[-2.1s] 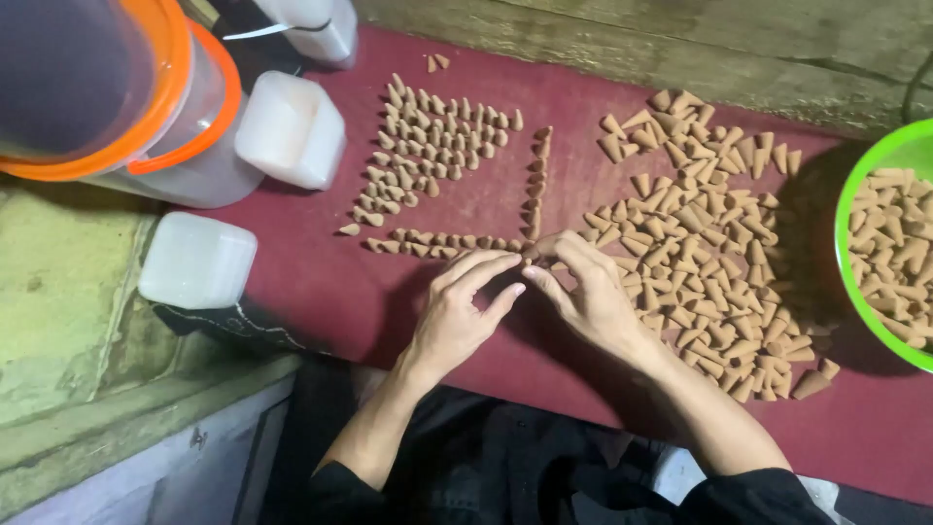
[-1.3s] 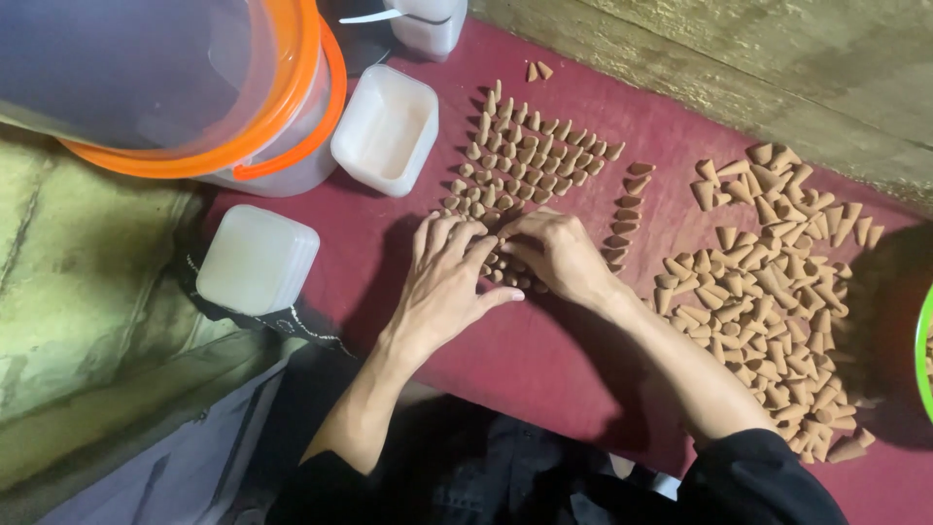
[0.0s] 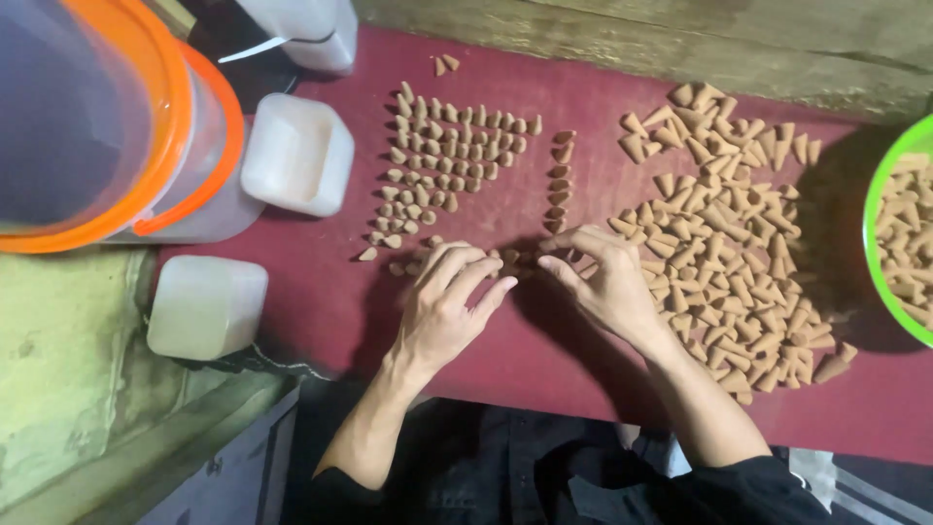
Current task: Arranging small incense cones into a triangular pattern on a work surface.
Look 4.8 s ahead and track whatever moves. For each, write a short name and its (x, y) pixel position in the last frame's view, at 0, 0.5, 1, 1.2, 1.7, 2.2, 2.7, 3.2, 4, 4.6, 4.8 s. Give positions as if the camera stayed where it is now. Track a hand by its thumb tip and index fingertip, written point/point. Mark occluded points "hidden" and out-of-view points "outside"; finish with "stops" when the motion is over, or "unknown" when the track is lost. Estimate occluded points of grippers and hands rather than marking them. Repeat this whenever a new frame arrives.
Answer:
left hand: (513, 278)/(502, 265) (644, 344)/(645, 328) (714, 373)/(718, 353) (736, 391)/(743, 369) (718, 420)/(713, 401) (783, 386)/(788, 372) (766, 360)/(768, 340) (757, 353)/(755, 336) (793, 381)/(789, 353) (764, 309)/(765, 280) (774, 317)/(778, 287)
right hand: (540, 262)/(538, 251) (700, 339)/(709, 331) (840, 381)/(869, 381) (831, 369)/(866, 369) (849, 376)/(874, 374) (856, 379)/(875, 381) (848, 385)/(867, 383) (841, 381)/(864, 381) (837, 374)/(848, 372) (831, 334)/(845, 326) (828, 332)/(839, 326)

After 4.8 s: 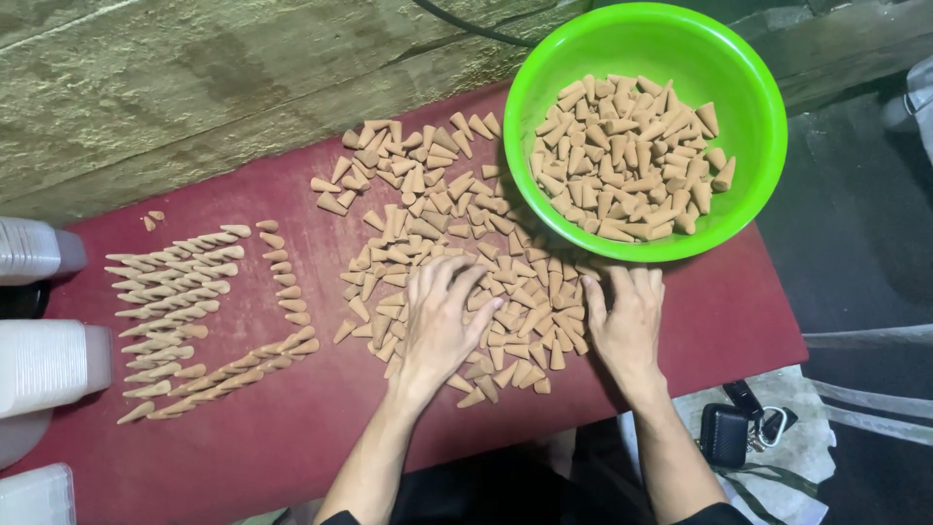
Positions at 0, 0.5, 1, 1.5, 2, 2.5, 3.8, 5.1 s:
small tan incense cone: hidden hidden hidden hidden hidden hidden (471, 223) (436, 229)
left hand: (498, 301)/(485, 272) (517, 296)/(509, 277) (515, 300)/(516, 287) (503, 308)/(503, 297) (477, 244)/(471, 224) (467, 203)/(463, 192) (478, 231)/(478, 214) (436, 241)/(428, 223)
right hand: (589, 283)/(596, 271) (575, 284)/(574, 275) (558, 290)/(565, 282) (553, 291)/(554, 284) (542, 297)/(545, 283) (493, 249)/(490, 224) (500, 212)/(495, 206) (722, 219)/(732, 211)

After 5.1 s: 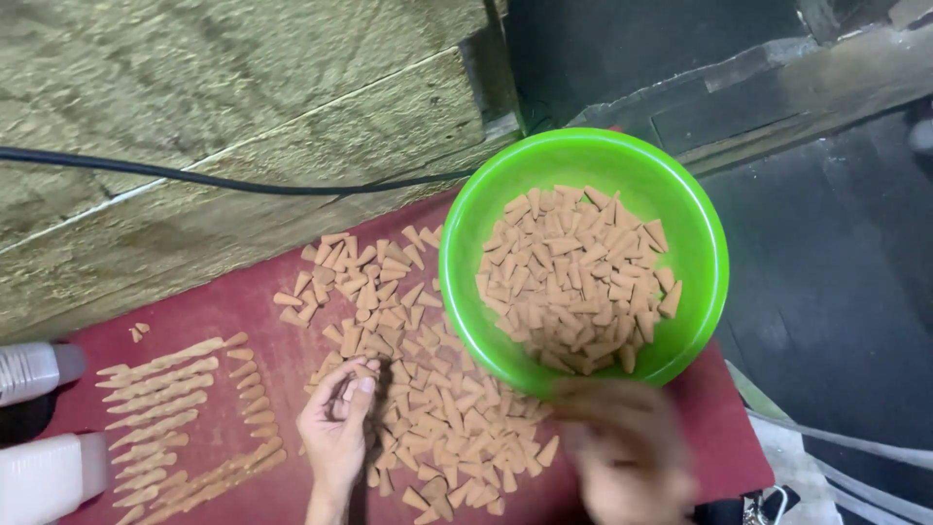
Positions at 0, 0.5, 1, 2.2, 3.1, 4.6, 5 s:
slender tan incense cone: hidden hidden outside outside (548, 453) (536, 459) (538, 469)
small tan incense cone: (370, 366) (348, 432) outside outside (421, 479) hidden (412, 456)
left hand: (369, 381)/(362, 359) (350, 439)/(342, 421) outside outside (421, 484)/(415, 470) unknown

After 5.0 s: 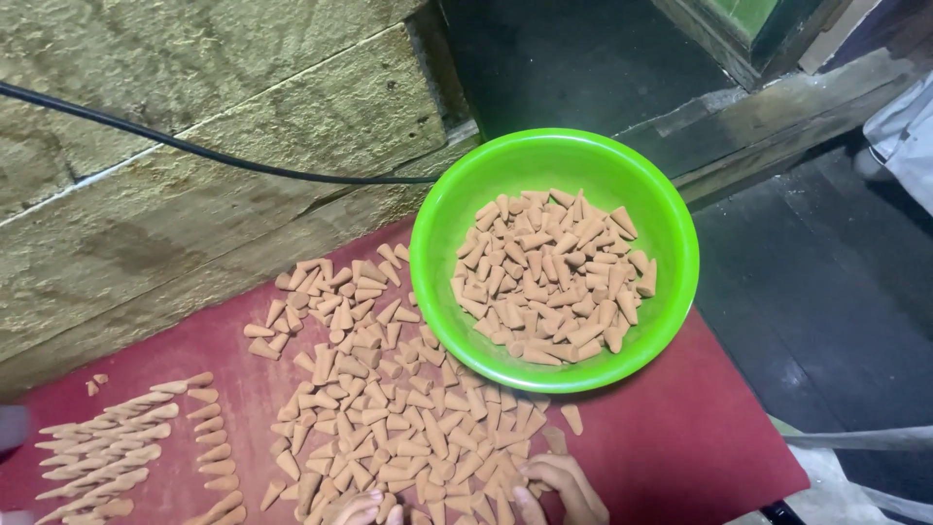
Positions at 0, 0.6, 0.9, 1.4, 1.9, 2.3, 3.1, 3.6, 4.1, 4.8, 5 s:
slender tan incense cone: (525, 483) (523, 465) (452, 515) outside outside outside stops
small tan incense cone: (386, 505) outside outside outside outside outside outside outside outside (368, 470) hidden
left hand: (399, 495)/(382, 510) outside/(366, 523) outside outside outside outside outside outside outside outside/(266, 515) outside/(277, 514)
right hand: (521, 479)/(522, 475) (524, 482)/(531, 469) outside outside outside outside outside outside outside (372, 469)/(367, 452) (360, 465)/(354, 449)

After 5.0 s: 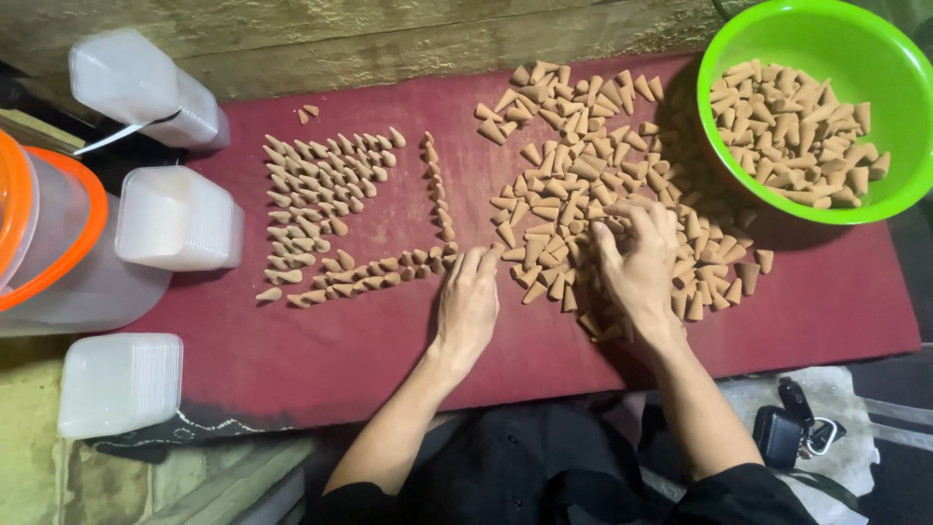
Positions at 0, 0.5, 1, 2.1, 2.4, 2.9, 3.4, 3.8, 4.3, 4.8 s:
small tan incense cone: hidden hidden (510, 219) (339, 244) (341, 255) (346, 257) (359, 251) stops
left hand: (491, 274)/(498, 253) (500, 260)/(497, 253) (503, 260)/(497, 256) (355, 293)/(328, 249) (358, 297)/(321, 255) (346, 299)/(313, 261) (361, 273)/(338, 249) (497, 234)/(485, 206) (541, 205)/(526, 181) (545, 150)/(532, 124)
right hand: (599, 226)/(607, 209) (528, 217)/(515, 215) (530, 219)/(530, 213) (340, 254)/(339, 241) (348, 262)/(343, 251) (351, 265)/(345, 256) (383, 242)/(377, 223) (541, 192)/(535, 178) (559, 194)/(563, 180) (552, 130)/(557, 119)

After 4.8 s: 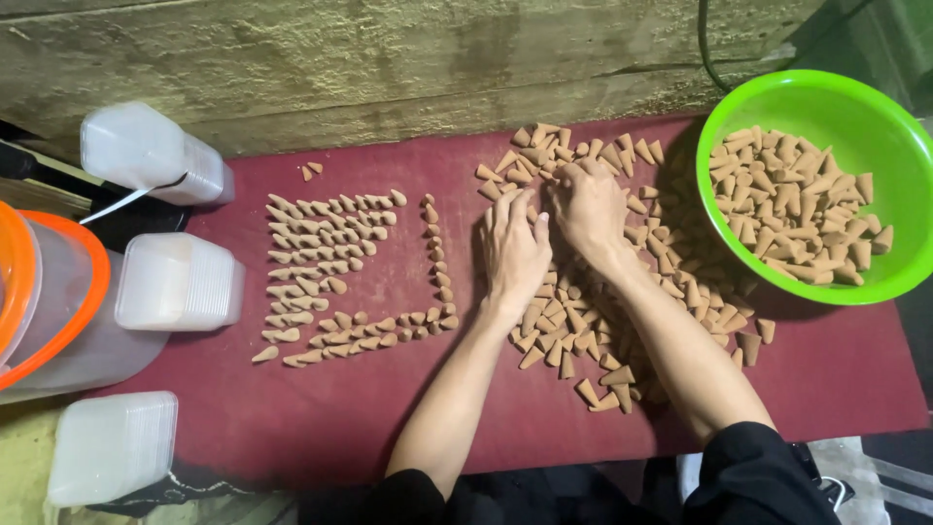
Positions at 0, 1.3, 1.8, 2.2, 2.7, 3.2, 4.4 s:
small tan incense cone: (553, 187) (379, 297) (364, 307) (360, 300) (363, 297) (369, 311) (369, 311)
left hand: (545, 218)/(533, 193) (353, 305)/(358, 294) (352, 322)/(350, 315) (364, 314)/(359, 322) (364, 315)/(355, 317) (349, 321)/(348, 315) (576, 205)/(568, 184)
right hand: (554, 193)/(559, 182) (366, 313)/(364, 296) (355, 324)/(350, 314) (345, 326)/(352, 320) (350, 324)/(349, 318) (357, 312)/(356, 306) (592, 185)/(596, 166)

